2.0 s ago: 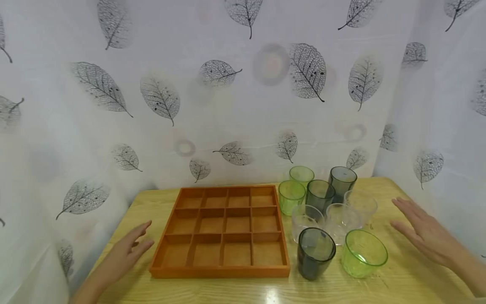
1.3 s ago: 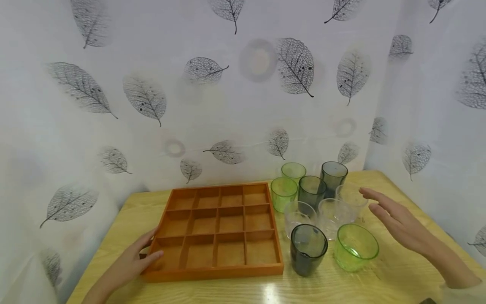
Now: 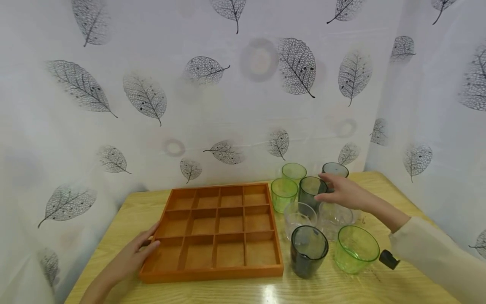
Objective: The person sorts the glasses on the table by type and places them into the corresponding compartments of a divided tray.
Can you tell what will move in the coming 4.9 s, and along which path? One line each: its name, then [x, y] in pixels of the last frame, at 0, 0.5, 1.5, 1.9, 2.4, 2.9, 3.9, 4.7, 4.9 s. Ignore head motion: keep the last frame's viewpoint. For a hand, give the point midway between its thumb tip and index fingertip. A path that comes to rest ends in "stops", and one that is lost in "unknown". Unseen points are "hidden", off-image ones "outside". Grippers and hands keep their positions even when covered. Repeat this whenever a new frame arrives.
dark gray glass: [311, 195] [312, 194] [316, 187] [313, 169] [279, 163] [262, 172] [256, 188] stops
right hand: [316, 186] [312, 188] [319, 177] [318, 155] [282, 150] [263, 160] [258, 175] [298, 193] [303, 207]

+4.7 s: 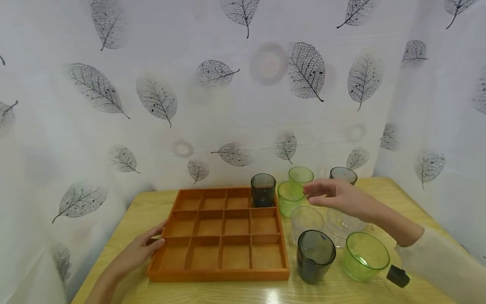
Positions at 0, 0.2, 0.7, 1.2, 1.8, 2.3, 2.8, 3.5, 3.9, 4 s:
dark gray glass: [315, 256] [315, 256] [315, 256] [315, 256] [316, 256] [314, 257] [310, 248] [281, 216] [262, 201] [257, 197]
right hand: [306, 196] [311, 211] [317, 233] [318, 246] [315, 250] [312, 250] [309, 238] [278, 208] [259, 191] [253, 187]

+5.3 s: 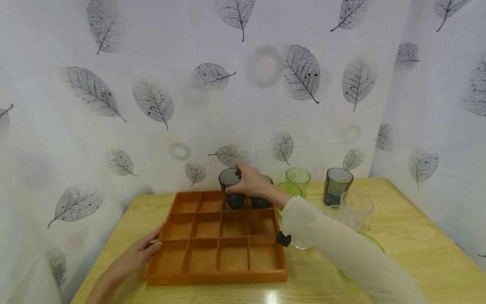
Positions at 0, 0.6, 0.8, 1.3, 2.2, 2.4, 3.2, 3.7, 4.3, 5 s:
dark gray glass: [337, 187] [337, 187] [337, 187] [337, 187] [337, 187] [337, 187] [337, 187] [337, 186] [339, 184] [336, 164]
right hand: [229, 177] [230, 180] [233, 175] [257, 163] [324, 161] [337, 163] [349, 175] [339, 177] [340, 173] [338, 150]

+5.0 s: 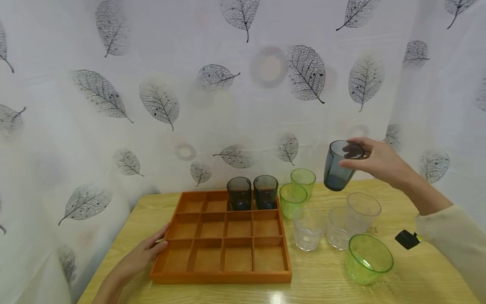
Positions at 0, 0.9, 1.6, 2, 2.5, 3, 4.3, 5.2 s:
dark gray glass: [341, 165] [277, 196] [231, 203] [217, 196] [209, 189] [211, 189] [215, 194] [215, 194]
right hand: [344, 151] [274, 183] [226, 192] [213, 184] [205, 179] [207, 179] [221, 173] [278, 182]

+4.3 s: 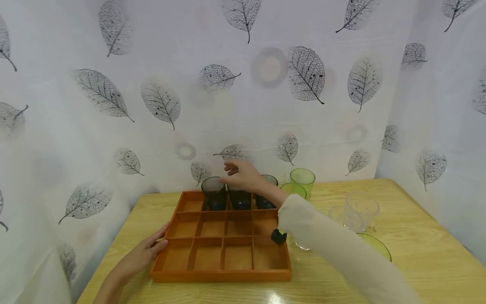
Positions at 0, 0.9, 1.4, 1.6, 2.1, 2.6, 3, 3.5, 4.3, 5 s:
green glass: [371, 254] [371, 254] [371, 254] [371, 254] [371, 254] [371, 254] [371, 254] [365, 257] [356, 270] [326, 255]
right hand: [221, 172] [278, 182] [310, 190] [322, 197] [349, 215] [371, 230] [370, 247] [369, 251] [358, 263] [329, 248]

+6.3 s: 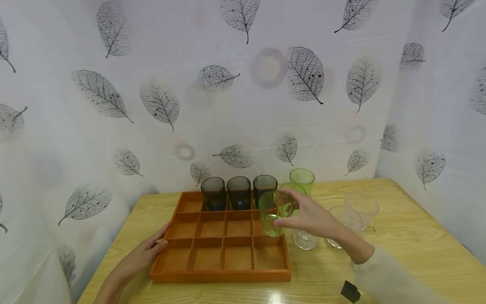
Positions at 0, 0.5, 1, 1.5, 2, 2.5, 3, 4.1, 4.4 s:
green glass: [276, 213] [269, 210] [265, 214] [266, 218] stops
right hand: [276, 206] [268, 204] [265, 209] [265, 211] [274, 202] [298, 193] [314, 187] [295, 193] [294, 194]

